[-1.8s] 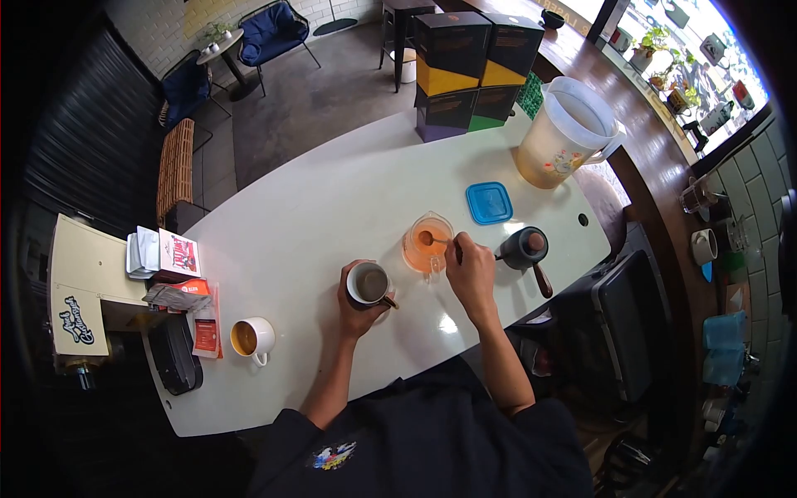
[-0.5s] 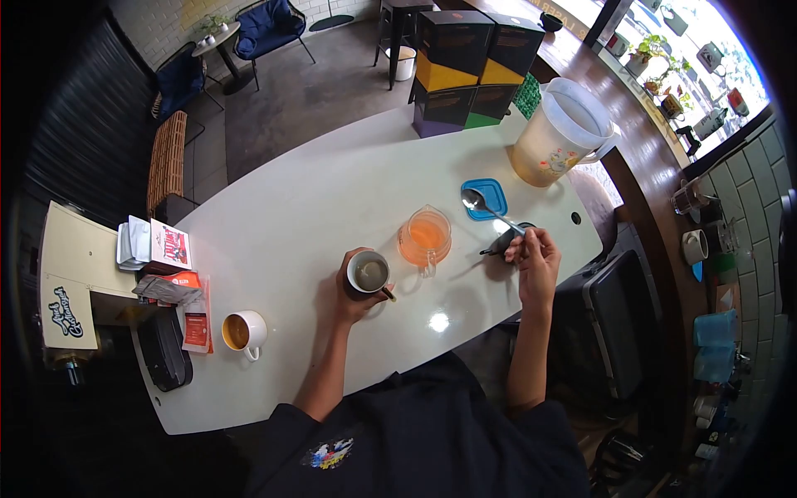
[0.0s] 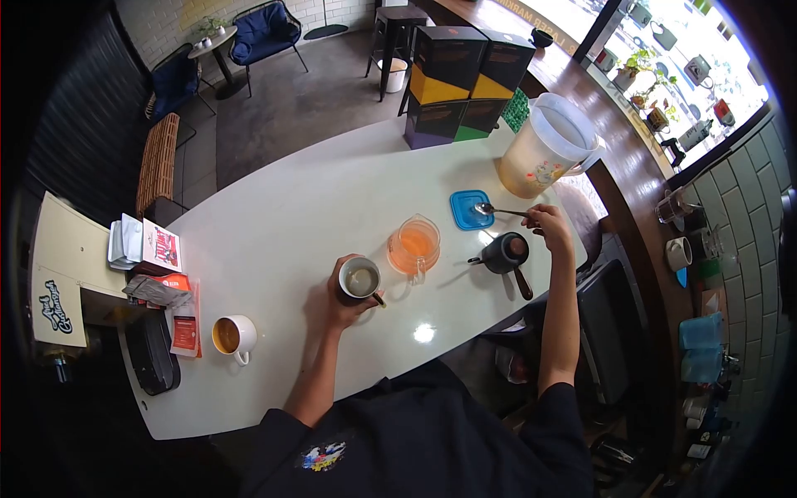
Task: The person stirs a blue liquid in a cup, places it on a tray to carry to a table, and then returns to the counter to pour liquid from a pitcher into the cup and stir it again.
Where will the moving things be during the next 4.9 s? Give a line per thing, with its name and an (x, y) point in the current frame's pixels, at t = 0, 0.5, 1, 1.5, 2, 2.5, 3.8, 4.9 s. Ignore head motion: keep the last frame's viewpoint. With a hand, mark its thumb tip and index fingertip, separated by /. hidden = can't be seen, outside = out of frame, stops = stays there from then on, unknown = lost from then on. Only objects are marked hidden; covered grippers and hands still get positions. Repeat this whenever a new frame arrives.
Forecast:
small clear glass pitcher: (413, 247) (413, 247) (413, 247) (413, 247) (412, 251) (411, 263) (423, 255) (397, 262)
right hand: (530, 211)/(524, 214) (518, 216)/(514, 219) (534, 210)/(529, 211) (441, 269)/(446, 262) (421, 270)/(422, 285) (435, 275)/(439, 285) (443, 251)/(464, 268) (401, 255)/(427, 248)

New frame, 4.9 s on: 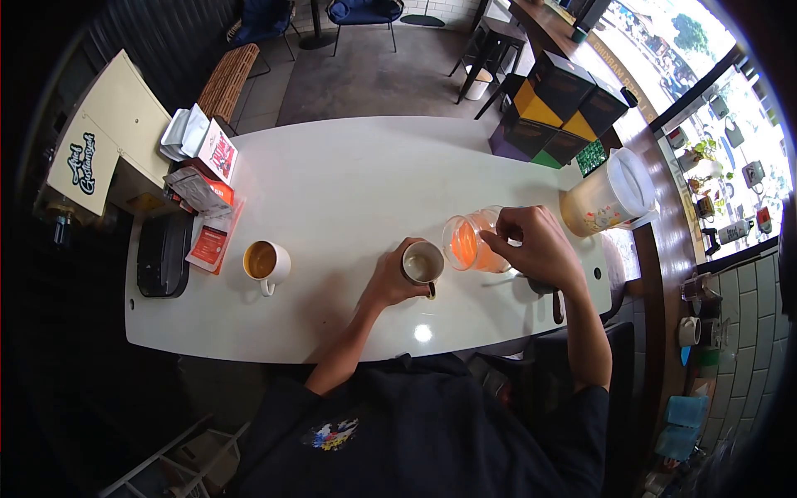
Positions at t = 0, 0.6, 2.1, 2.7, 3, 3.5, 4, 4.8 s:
small clear glass pitcher: (477, 242) (471, 244) (468, 248) (468, 247) (467, 243) (463, 235) (453, 231) (448, 233)
right hand: (486, 235)/(508, 239) (478, 240)/(498, 241) (467, 254)/(486, 252) (465, 252)/(484, 248) (465, 251)/(480, 246) (460, 249)/(471, 240) (449, 252)/(461, 243) (444, 261)/(455, 254)

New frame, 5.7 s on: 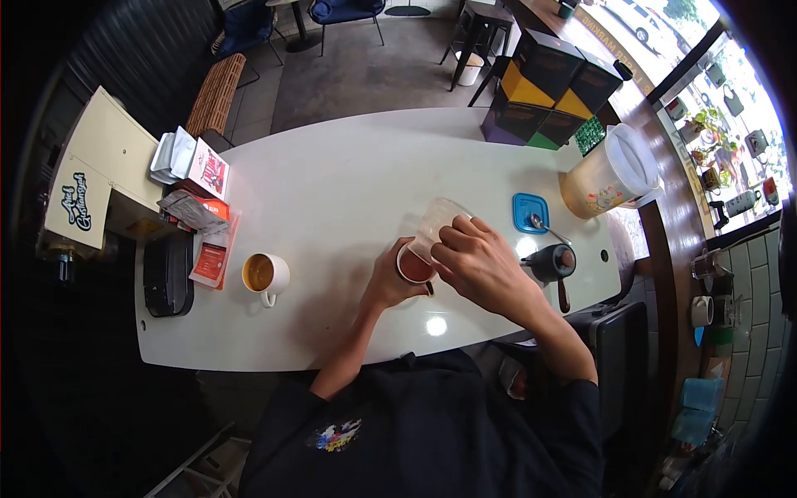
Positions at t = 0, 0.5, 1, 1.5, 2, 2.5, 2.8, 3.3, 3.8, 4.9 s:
small clear glass pitcher: (438, 230) (436, 235) (434, 242) (450, 235) (462, 235) stops
dark mug with pale interior: (416, 264) (413, 267) (413, 269) (415, 265) (416, 265) (415, 266) (412, 267) (419, 271) (432, 277) (444, 286)
black gooseneck kettle with wooden handle: (553, 263) (553, 263) (553, 263) (553, 263) (553, 263) (553, 263) (553, 263) (553, 261) (553, 259) (534, 239)
left hand: (434, 287)/(420, 244) (433, 288)/(419, 245) (435, 289)/(418, 244) (434, 289)/(419, 246) (434, 287)/(421, 246) (432, 291)/(419, 245) (429, 285)/(414, 248) (437, 290)/(423, 253) (446, 295)/(440, 260) (455, 313)/(453, 265)
right hand: (446, 267)/(443, 259) (446, 286)/(429, 267) (449, 298)/(440, 286) (455, 283)/(458, 277) (483, 249)/(483, 266) (477, 250)/(472, 269) (477, 257)/(479, 258) (550, 290)/(574, 252) (556, 291)/(571, 251) (545, 276)/(530, 240)

